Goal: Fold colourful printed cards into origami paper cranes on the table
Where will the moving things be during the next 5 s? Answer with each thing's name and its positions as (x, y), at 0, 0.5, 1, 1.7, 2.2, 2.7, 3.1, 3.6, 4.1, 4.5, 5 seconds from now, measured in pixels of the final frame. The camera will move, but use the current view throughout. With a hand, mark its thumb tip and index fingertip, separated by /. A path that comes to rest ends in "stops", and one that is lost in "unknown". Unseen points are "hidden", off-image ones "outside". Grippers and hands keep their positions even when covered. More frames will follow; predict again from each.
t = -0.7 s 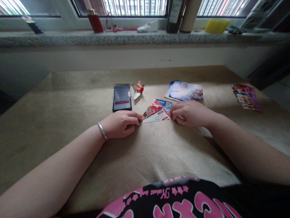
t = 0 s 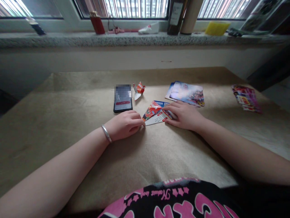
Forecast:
colourful printed origami card: (156, 113) (153, 114) (153, 115) (153, 116) (153, 116) (153, 115) (153, 116) (155, 117) stops
left hand: (141, 125)/(144, 126) (147, 127)/(152, 125) (145, 129)/(152, 118) (143, 134)/(151, 119) (148, 134)/(152, 120) (154, 132)/(155, 116) (156, 127)/(153, 110) (156, 127)/(152, 107) (159, 129)/(157, 110) (155, 126)/(155, 116) (142, 123)/(146, 121)
right hand: (165, 120)/(163, 110) (165, 115)/(158, 110) (165, 114)/(158, 108) (170, 113)/(167, 118) (167, 119)/(166, 119) (164, 123)/(162, 120) (164, 125)/(162, 120) (167, 125)/(163, 121) (168, 125)/(163, 121) (168, 124)/(163, 121) (173, 125)/(163, 122)

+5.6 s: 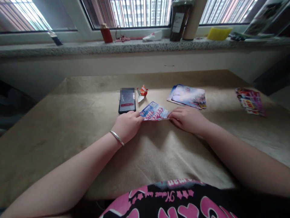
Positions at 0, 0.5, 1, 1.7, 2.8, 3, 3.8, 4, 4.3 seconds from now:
left hand: (141, 121)/(141, 122) (143, 119)/(146, 108) (140, 119)/(146, 116) (142, 118)/(149, 112) (150, 130)/(147, 129) (148, 128)/(145, 128) (149, 122)/(147, 125) (148, 123)/(146, 124) (147, 122)/(147, 122)
right hand: (171, 119)/(171, 120) (165, 118)/(167, 116) (172, 118)/(166, 113) (171, 116)/(170, 116) (166, 125)/(166, 126) (165, 123)/(165, 125) (165, 124)/(164, 122) (165, 123)/(163, 121) (163, 125)/(159, 125)

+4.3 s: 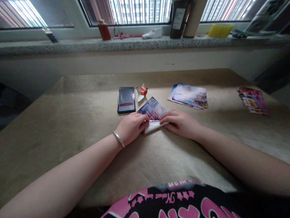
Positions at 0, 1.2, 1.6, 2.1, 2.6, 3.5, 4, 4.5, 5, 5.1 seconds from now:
left hand: (148, 123)/(148, 123) (150, 127)/(151, 123) (150, 127)/(151, 123) (151, 127)/(154, 122) (152, 128)/(157, 121) (153, 130)/(158, 121) (154, 133)/(160, 124) stops
right hand: (166, 126)/(161, 126) (166, 121)/(162, 122) (166, 122)/(163, 122) (167, 122)/(166, 122) (171, 121)/(170, 123) (167, 123)/(163, 125) stops

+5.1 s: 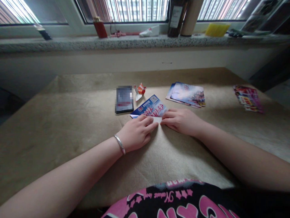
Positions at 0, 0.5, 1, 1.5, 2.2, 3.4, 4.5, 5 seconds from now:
left hand: (151, 133)/(158, 125) (151, 133)/(157, 126) (151, 133)/(157, 126) (151, 133)/(157, 126) (151, 133)/(157, 126) (152, 129)/(158, 126) (140, 127)/(147, 132) (138, 128)/(144, 133)
right hand: (165, 124)/(162, 125) (171, 122)/(167, 124) (176, 119)/(172, 123) (181, 118)/(176, 122) (184, 117)/(181, 121) (167, 124)/(162, 126) (168, 124)/(162, 126) (172, 123)/(167, 126)

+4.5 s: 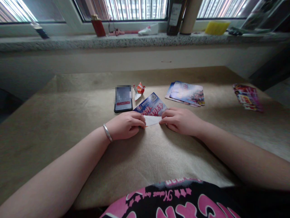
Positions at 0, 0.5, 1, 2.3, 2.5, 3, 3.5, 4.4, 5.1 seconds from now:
colourful printed origami card: (152, 110) (152, 111) (152, 112) (163, 119) (162, 120) (158, 121) (161, 112) (158, 111) (161, 113)
left hand: (138, 127)/(145, 131) (136, 127)/(143, 132) (135, 126)/(141, 132) (148, 128)/(154, 126) (147, 126)/(152, 123) (147, 125)/(150, 111) (148, 128)/(152, 120) (145, 124)/(150, 120) (144, 124)/(151, 124)
right hand: (167, 123)/(160, 125) (170, 122)/(166, 125) (179, 119)/(173, 123) (172, 115)/(166, 108) (172, 115)/(168, 108) (170, 116)/(166, 117) (170, 112)/(166, 113) (168, 123)/(161, 123) (166, 124)/(163, 126)

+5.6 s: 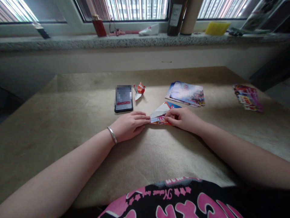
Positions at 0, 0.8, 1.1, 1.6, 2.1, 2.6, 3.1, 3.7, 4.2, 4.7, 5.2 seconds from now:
left hand: (144, 126)/(152, 122) (145, 128)/(154, 121) (145, 128)/(153, 121) (146, 128)/(155, 123) (146, 129)/(156, 124) (146, 129)/(154, 124) (146, 129)/(154, 124) (146, 128)/(154, 124) (146, 128)/(154, 124) (144, 129)/(153, 127) (142, 128)/(150, 128)
right hand: (166, 119)/(166, 122) (164, 115)/(165, 116) (165, 115)/(167, 116) (168, 115)/(171, 116) (160, 120)/(164, 119) (158, 119)/(162, 119) (158, 119)/(162, 118) (158, 118)/(161, 117) (158, 123)/(154, 124) stops

